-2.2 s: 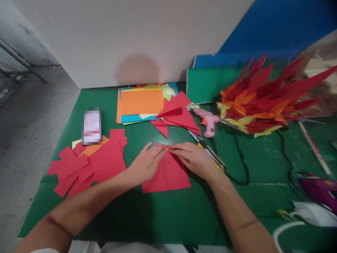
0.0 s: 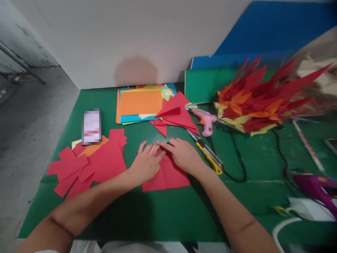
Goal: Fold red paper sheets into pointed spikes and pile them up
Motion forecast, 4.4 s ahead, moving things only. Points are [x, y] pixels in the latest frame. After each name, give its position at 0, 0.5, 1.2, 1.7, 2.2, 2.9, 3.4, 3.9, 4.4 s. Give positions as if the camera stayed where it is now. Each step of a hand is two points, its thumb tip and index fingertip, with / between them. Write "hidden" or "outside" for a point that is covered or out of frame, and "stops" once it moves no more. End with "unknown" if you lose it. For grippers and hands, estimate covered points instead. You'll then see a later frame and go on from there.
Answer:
left hand: [156, 160]/[166, 150] [156, 160]/[167, 149] [155, 159]/[164, 147] [158, 159]/[164, 151] [150, 149]/[151, 139] [151, 146]/[149, 138] [150, 147]/[153, 145] [153, 151]/[158, 152] [153, 153]/[159, 153]
right hand: [171, 149]/[159, 143] [184, 147]/[175, 149] [172, 150]/[169, 143] [168, 155]/[165, 155] [166, 154]/[160, 154] [169, 152]/[161, 148] [169, 153]/[160, 148] stops

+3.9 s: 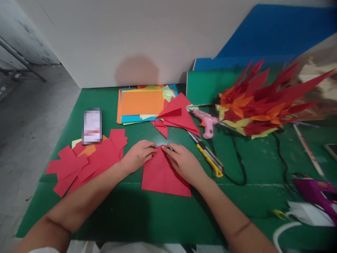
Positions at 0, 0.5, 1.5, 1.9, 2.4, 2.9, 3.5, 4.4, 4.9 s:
left hand: [154, 151]/[158, 153] [153, 154]/[159, 154] [153, 155]/[158, 156] [153, 154]/[157, 157] [153, 153]/[153, 159] unknown

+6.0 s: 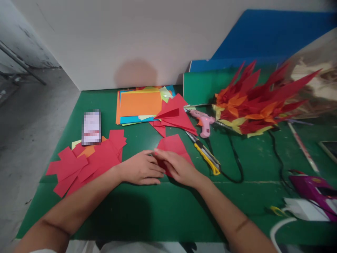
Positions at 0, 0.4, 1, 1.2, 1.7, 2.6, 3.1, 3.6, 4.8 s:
red paper sheet: [171, 154] [162, 147] [160, 145] [160, 146] [158, 149] [158, 154] [157, 155] stops
left hand: [160, 182]/[164, 178] [160, 172]/[169, 169] [161, 168]/[169, 165] [162, 168]/[168, 165] [165, 168]/[168, 169] [164, 172]/[168, 160] [164, 172]/[160, 151] [164, 173]/[160, 146] [163, 173]/[160, 150]
right hand: [166, 162]/[154, 149] [180, 144]/[177, 133] [169, 156]/[170, 142] [169, 156]/[169, 142] [179, 149]/[169, 136] [175, 146]/[172, 144] [166, 153]/[163, 152] [166, 157]/[160, 155] [165, 159]/[157, 156]

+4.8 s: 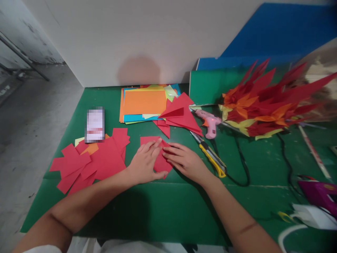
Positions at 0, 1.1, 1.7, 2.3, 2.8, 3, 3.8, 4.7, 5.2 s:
left hand: [166, 173]/[163, 150] [167, 172]/[163, 151] [167, 171]/[162, 153] [166, 171]/[162, 154] [166, 171]/[163, 153] [166, 171]/[162, 154] [166, 172]/[163, 155] [159, 154]/[153, 138] [151, 144]/[143, 130]
right hand: [169, 159]/[161, 156] [169, 159]/[161, 156] [171, 151]/[160, 145] [169, 149]/[159, 137] [178, 148]/[166, 144] [184, 148]/[173, 150] [185, 150]/[181, 156] [167, 155]/[159, 147] [163, 161]/[158, 148]

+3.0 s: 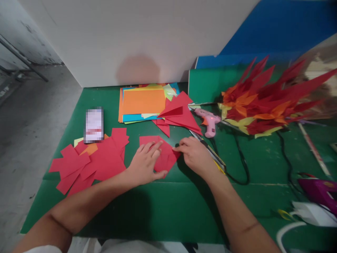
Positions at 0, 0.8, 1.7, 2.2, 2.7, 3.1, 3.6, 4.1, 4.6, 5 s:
left hand: [166, 171]/[162, 153] [165, 172]/[162, 154] [159, 153]/[152, 138] [150, 143]/[142, 130] [156, 149]/[156, 149] [156, 153]/[162, 149] [158, 158]/[162, 152] [160, 158]/[161, 153] [159, 157]/[159, 154] [154, 162]/[159, 152]
right hand: [183, 147]/[172, 150] [185, 149]/[180, 155] [167, 154]/[158, 147] [163, 160]/[158, 147] [164, 160]/[159, 149] [164, 160]/[160, 150] [165, 161]/[160, 150] [166, 160]/[161, 153] [165, 156]/[159, 150] [166, 151]/[154, 143]

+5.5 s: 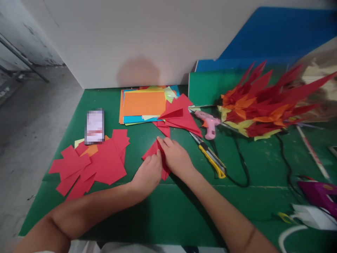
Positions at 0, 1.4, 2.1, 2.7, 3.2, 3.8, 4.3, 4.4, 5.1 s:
left hand: [156, 166]/[161, 156] [149, 170]/[156, 166] [144, 172]/[154, 165] [150, 174]/[155, 165] [149, 153]/[156, 145] [150, 155]/[158, 146] [150, 155]/[157, 152] [151, 155]/[156, 153] [149, 158]/[162, 151]
right hand: [166, 149]/[157, 138] [175, 156]/[156, 152] [175, 156]/[156, 152] [174, 156]/[156, 153] [162, 159]/[159, 145] [164, 158]/[158, 152] [166, 156]/[158, 152] [167, 156]/[158, 152] [173, 150]/[170, 152]

